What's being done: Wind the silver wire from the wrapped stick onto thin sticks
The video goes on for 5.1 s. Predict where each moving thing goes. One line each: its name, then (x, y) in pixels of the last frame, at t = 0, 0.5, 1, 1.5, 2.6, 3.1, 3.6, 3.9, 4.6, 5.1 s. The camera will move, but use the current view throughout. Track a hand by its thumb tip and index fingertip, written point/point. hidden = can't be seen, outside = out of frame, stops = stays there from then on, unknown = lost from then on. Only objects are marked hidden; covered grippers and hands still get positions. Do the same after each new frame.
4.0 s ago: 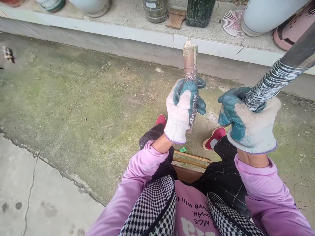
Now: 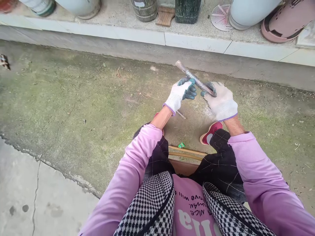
thick dark stick wrapped with silver wire: (196, 80) (193, 83) (202, 79) (193, 113) (235, 79) (223, 72) (228, 68) (230, 66) (248, 61) (251, 59)
thin silver wire strand: hidden hidden hidden hidden hidden (211, 82) (211, 81) (211, 83) (218, 84) (216, 86)
left hand: (198, 75)/(193, 78) (202, 84)/(197, 85) (199, 92)/(196, 91) (185, 102)/(189, 102) (202, 86)/(205, 85) (206, 84)/(201, 92) (201, 84)/(196, 91) (202, 85)/(196, 95) (194, 83)/(201, 91) (202, 94)/(199, 102)
right hand: (200, 94)/(201, 91) (198, 96)/(200, 92) (201, 96)/(203, 96) (203, 118)/(205, 119) (230, 101)/(221, 100) (212, 94)/(220, 88) unknown

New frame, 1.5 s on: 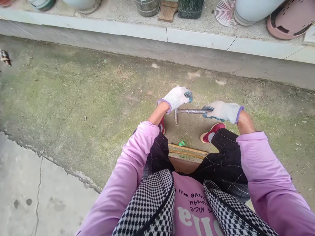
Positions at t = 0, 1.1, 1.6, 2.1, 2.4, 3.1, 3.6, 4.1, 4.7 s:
thick dark stick wrapped with silver wire: (195, 111) (240, 76) (228, 69) (232, 65) (235, 63) (254, 58) (257, 56) (244, 63) (257, 58)
thin silver wire strand: hidden hidden (215, 80) (215, 79) (214, 80) (221, 82) (219, 84) (211, 73) (213, 71)
left hand: (187, 100)/(190, 100) (204, 84)/(208, 83) (209, 82)/(203, 90) (204, 81)/(199, 89) (205, 83)/(198, 93) (197, 80)/(204, 89) (204, 92)/(201, 101) (192, 82)/(187, 86) (187, 76)/(180, 82)
right hand: (204, 117)/(207, 117) (234, 99)/(224, 98) (215, 92)/(223, 86) unknown

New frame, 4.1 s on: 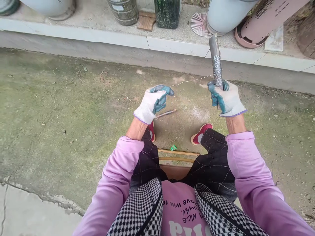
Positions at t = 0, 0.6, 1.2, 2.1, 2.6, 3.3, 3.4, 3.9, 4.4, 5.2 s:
thick dark stick wrapped with silver wire: (217, 71) (228, 66) (215, 89) (201, 79) (185, 110) (188, 109) (182, 118) (195, 87) (181, 120) (191, 104)
thin silver wire strand: (190, 81) (191, 79) (186, 84) hidden hidden hidden hidden (188, 95) hidden hidden
left hand: (173, 90)/(169, 94) (167, 84)/(161, 91) (170, 90)/(165, 92) (186, 114)/(183, 113) (177, 107)/(174, 108) (179, 108)/(178, 107) (177, 108)/(177, 107) (183, 105)/(183, 104) (179, 109)/(181, 109) (181, 107)/(182, 109)
right hand: (203, 85)/(209, 86) (206, 85)/(215, 84) (207, 109)/(208, 106) (196, 97)/(198, 95) (192, 117)/(195, 115) (191, 124)/(191, 118) (190, 125)/(192, 122) (193, 102)/(196, 99) (188, 129)/(192, 125) (196, 110)/(199, 110)

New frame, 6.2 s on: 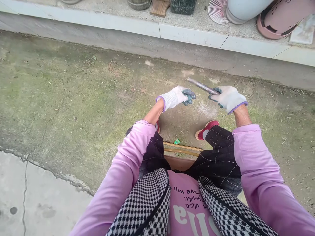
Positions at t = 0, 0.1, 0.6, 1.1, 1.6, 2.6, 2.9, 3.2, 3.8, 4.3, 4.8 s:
thick dark stick wrapped with silver wire: (205, 88) (209, 78) (196, 105) (204, 87) (207, 91) (195, 108) (194, 111) (206, 86) (189, 114) (210, 80) (184, 119)
thin silver wire strand: hidden (204, 89) hidden hidden hidden hidden hidden hidden hidden (202, 89) (187, 108)
left hand: (193, 101)/(195, 99) (196, 102)/(199, 98) (186, 98)/(188, 99) (194, 102)/(195, 100) unknown
right hand: (208, 99)/(211, 99) (207, 93)/(211, 92) (200, 118)/(200, 113) (205, 98)/(208, 98) (205, 108)/(204, 104) (199, 119)/(201, 114) (202, 118)/(204, 115) (209, 99)/(212, 98) (198, 122)/(200, 119) (209, 95)/(211, 92) (195, 123)/(196, 122)

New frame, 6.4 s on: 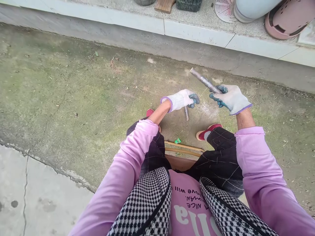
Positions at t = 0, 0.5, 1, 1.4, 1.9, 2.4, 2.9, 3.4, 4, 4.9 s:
thick dark stick wrapped with silver wire: (207, 83) (190, 115) (207, 86) (204, 91) (200, 102) (212, 74) (194, 108) (209, 76) (196, 105) (208, 77)
left hand: (190, 104)/(199, 105) (188, 98)/(188, 101) (191, 103)/(196, 104) (189, 102)/(193, 104) (189, 100)/(192, 102) (192, 101)/(197, 101) (188, 100)/(191, 102) (193, 101)/(197, 99) (188, 101)/(191, 103) (201, 98)/(201, 95)
right hand: (207, 97)/(210, 95) (200, 122)/(201, 119) (208, 98)/(210, 97) (203, 109)/(204, 103) (207, 108)/(208, 107) (205, 96)/(213, 90) (204, 113)/(205, 113) (203, 94)/(212, 90) (204, 111)/(206, 112) (203, 90)/(210, 91)

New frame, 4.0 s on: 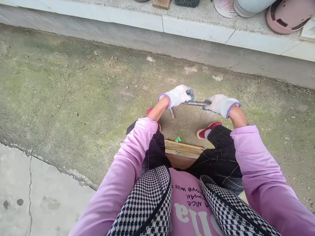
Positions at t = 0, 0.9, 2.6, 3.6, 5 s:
thick dark stick wrapped with silver wire: (196, 104) (208, 75) (195, 105) (192, 110) (198, 102)
left hand: (188, 100)/(191, 101) (201, 97)/(201, 93) (187, 99)/(189, 102) (189, 96)/(191, 96) (189, 97)/(190, 99)
right hand: (204, 109)/(206, 110) (203, 88)/(211, 89) (204, 110)/(208, 112) (199, 114)/(202, 115) (205, 108)/(209, 109)

